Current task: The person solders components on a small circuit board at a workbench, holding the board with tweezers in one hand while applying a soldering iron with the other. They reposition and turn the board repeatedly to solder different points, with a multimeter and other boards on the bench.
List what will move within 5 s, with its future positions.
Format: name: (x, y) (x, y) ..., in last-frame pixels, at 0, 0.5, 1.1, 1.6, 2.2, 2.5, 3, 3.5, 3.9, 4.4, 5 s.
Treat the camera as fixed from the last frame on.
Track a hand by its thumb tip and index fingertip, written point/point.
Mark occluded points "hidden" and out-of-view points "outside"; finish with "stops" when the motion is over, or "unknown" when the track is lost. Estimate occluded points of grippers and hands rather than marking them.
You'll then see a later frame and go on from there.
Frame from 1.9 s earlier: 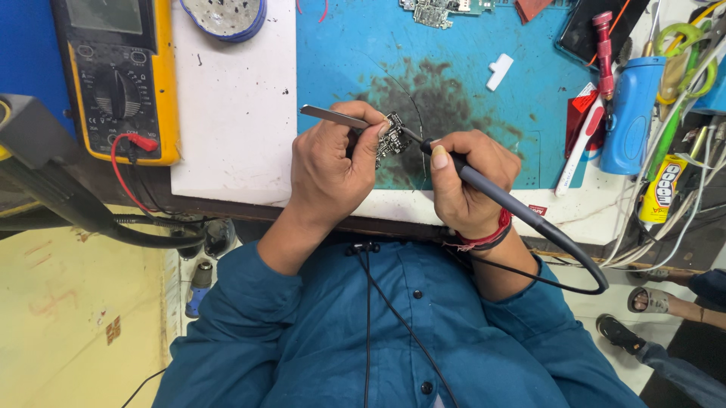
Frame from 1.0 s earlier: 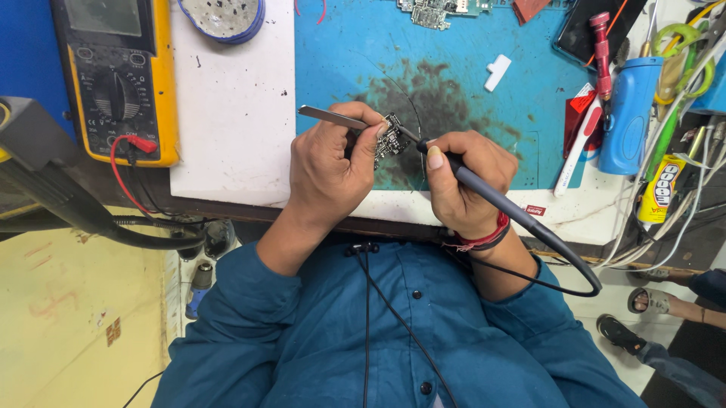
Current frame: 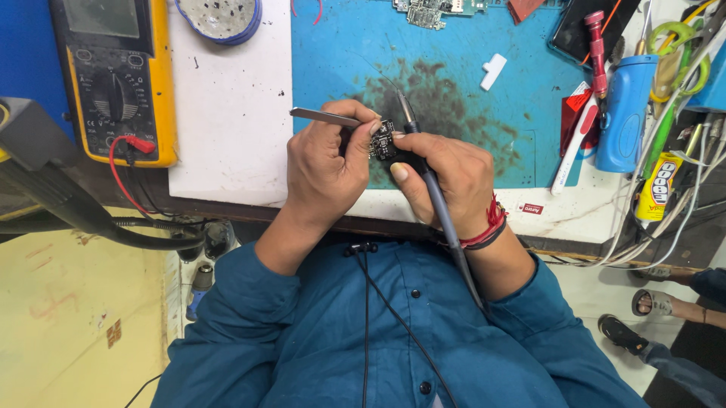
metal tweezers: (331, 118) (318, 121) (345, 122) stops
grey-handled soldering iron: (431, 181) (458, 172) (478, 186) stops
left hand: (374, 119)/(367, 114) (371, 119)/(362, 111) (388, 132)/(380, 129) stops
right hand: (392, 164)/(401, 141) (429, 138)/(452, 116) (433, 156)/(435, 162) stops

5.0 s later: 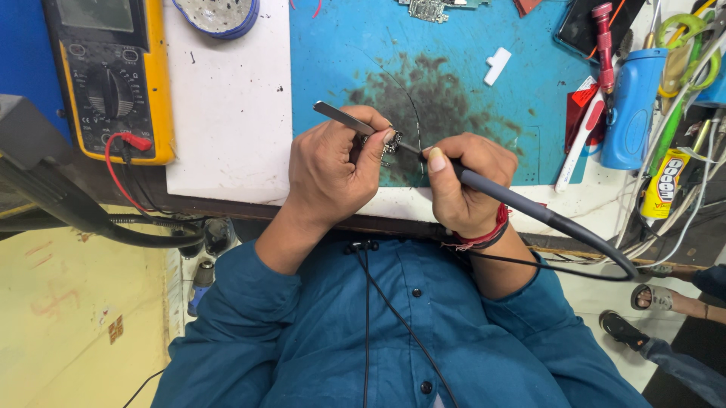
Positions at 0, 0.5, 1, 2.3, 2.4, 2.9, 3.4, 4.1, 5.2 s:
small black circuit board: (389, 145) (375, 139) (359, 107) stops
metal tweezers: (348, 120) (304, 120) (132, 41) (145, 28) (146, 28) (164, 78) (318, 137) (326, 141) (325, 140)
grey-handled soldering iron: (482, 184) (411, 170) (408, 161) (416, 162) (417, 162) (449, 168) (467, 180) (459, 184) (462, 183)
left hand: (390, 128)/(383, 126) (362, 114)/(350, 103) (193, 7)/outside outside outside (244, 59)/(243, 54) (363, 130)/(359, 123) (369, 134)/(366, 125) (368, 133)/(365, 127)
right hand: (435, 150)/(435, 156) (384, 163)/(396, 117) (365, 141)/(395, 97) (372, 148)/(399, 105) (372, 148)/(399, 105) (417, 130)/(441, 105) (427, 150)/(432, 148) (416, 155)/(424, 151) (418, 154)/(426, 150)

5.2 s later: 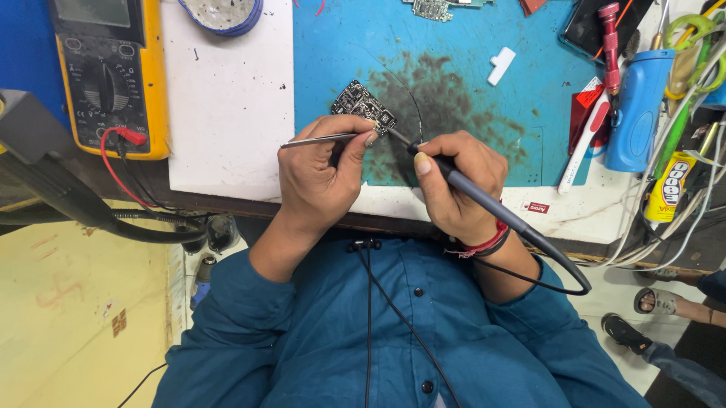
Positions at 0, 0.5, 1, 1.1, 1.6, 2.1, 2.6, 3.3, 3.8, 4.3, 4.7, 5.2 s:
grey-handled soldering iron: (464, 184) (467, 181) (465, 182) (468, 181) (468, 180) (465, 182) (464, 184) (420, 176) (431, 182) (459, 190) (451, 192) (453, 192)
right hand: (420, 153)/(429, 150) (423, 151)/(432, 148) (424, 150)/(430, 148) (425, 149)/(431, 147) (425, 149)/(432, 147) (421, 152)/(429, 151) (422, 152)/(429, 151) (393, 157)/(400, 126) (394, 169)/(420, 126) (421, 162)/(427, 151) (411, 163)/(417, 155) (413, 163)/(417, 155)

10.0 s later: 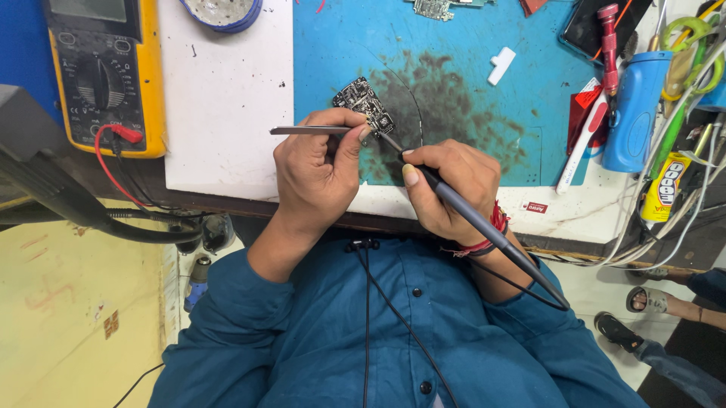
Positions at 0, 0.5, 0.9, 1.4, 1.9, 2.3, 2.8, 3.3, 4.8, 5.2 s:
small black circuit board: (363, 105) (362, 106) (362, 107) (375, 128) (380, 129) stops
metal tweezers: (319, 130) (305, 134) (297, 120) (303, 126) (317, 135) (329, 136) (328, 136) (327, 135) (331, 128) (331, 128)
grey-handled soldering iron: (447, 194) (453, 187) (428, 181) (432, 179) (466, 184) (462, 186) (460, 184) (461, 184) (467, 182) (466, 181)
left hand: (364, 125)/(360, 120) (356, 125)/(350, 119) (349, 128)/(347, 121) (356, 136)/(351, 131) (366, 128)/(363, 121) (374, 131)/(368, 121) (374, 131)/(369, 122) (373, 130)/(369, 121) (376, 121)/(373, 117) (376, 121)/(372, 117)
right hand: (408, 165)/(412, 156) (415, 159)/(418, 146) (399, 154)/(400, 129) (408, 147)/(410, 117) (433, 153)/(440, 145) (426, 154)/(434, 155) (425, 152)/(433, 152) (427, 151)/(433, 153) stops

